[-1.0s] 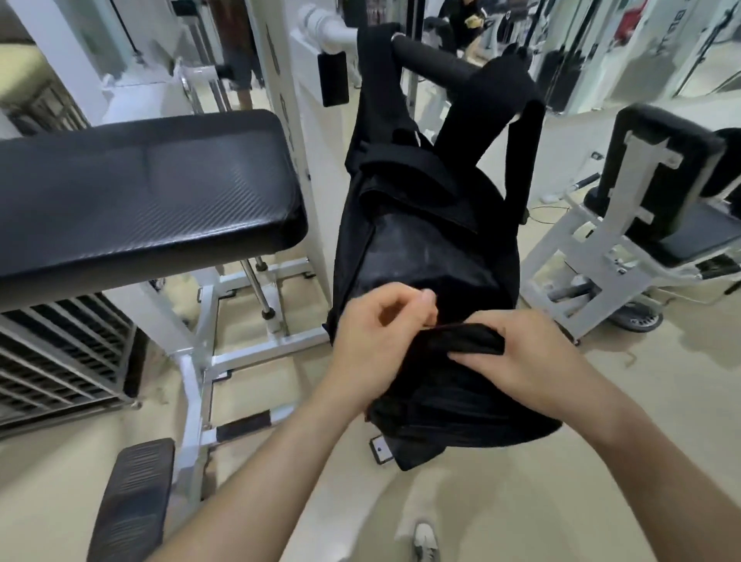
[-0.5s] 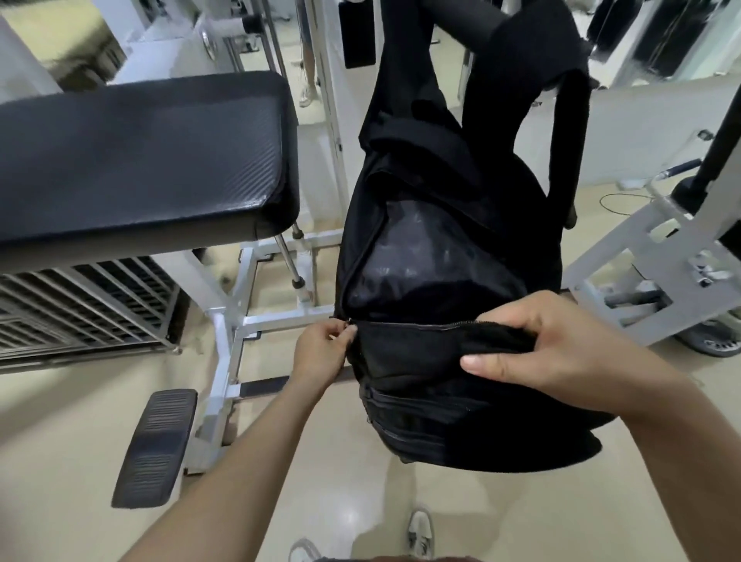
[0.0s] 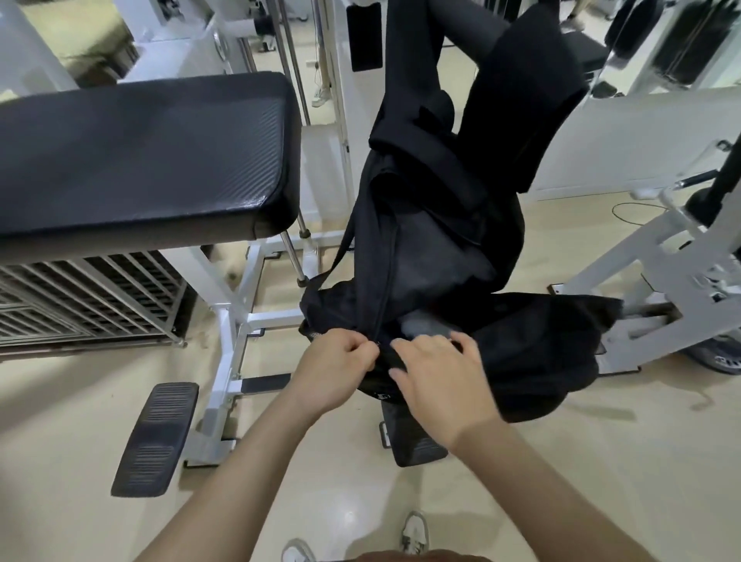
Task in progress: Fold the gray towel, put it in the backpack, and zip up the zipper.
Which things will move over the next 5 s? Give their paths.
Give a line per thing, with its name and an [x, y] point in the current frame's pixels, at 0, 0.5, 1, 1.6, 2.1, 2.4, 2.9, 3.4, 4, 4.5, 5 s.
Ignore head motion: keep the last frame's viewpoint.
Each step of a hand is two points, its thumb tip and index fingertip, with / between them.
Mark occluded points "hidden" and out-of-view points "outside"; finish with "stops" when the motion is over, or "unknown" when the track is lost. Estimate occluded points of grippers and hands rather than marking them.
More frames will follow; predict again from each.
black backpack: [446, 295] [422, 315] [422, 322] [437, 346] [402, 334] [429, 304] [412, 300] [471, 267] [454, 265] [482, 278] [435, 295]
left hand: [370, 349]/[363, 369] [329, 324]/[301, 366] [320, 331]/[330, 317] [362, 367]/[351, 350] [308, 347]/[316, 346] [349, 313]/[336, 304] [312, 274]/[310, 278] [426, 235]/[434, 231] [469, 298]/[483, 263] [472, 229]/[473, 227] [397, 261]/[421, 261]
right hand: [390, 369]/[395, 361] [332, 345]/[354, 359] [328, 364]/[355, 382] [369, 347]/[390, 359] [433, 278]/[448, 296] [342, 281]/[367, 293] [490, 230]/[503, 246] [438, 228]/[452, 245] [520, 275]/[537, 295] [568, 349]/[570, 372] [488, 308]/[478, 303]

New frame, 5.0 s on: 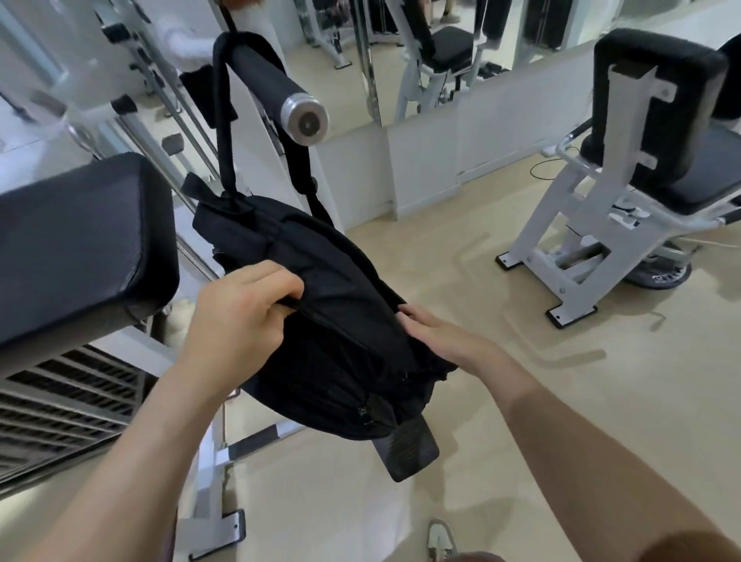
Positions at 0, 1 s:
black backpack: [330, 319] [292, 275]
left hand: [267, 303]/[291, 296] [251, 231]/[255, 165]
right hand: [390, 313]/[390, 308] [293, 208]/[248, 173]

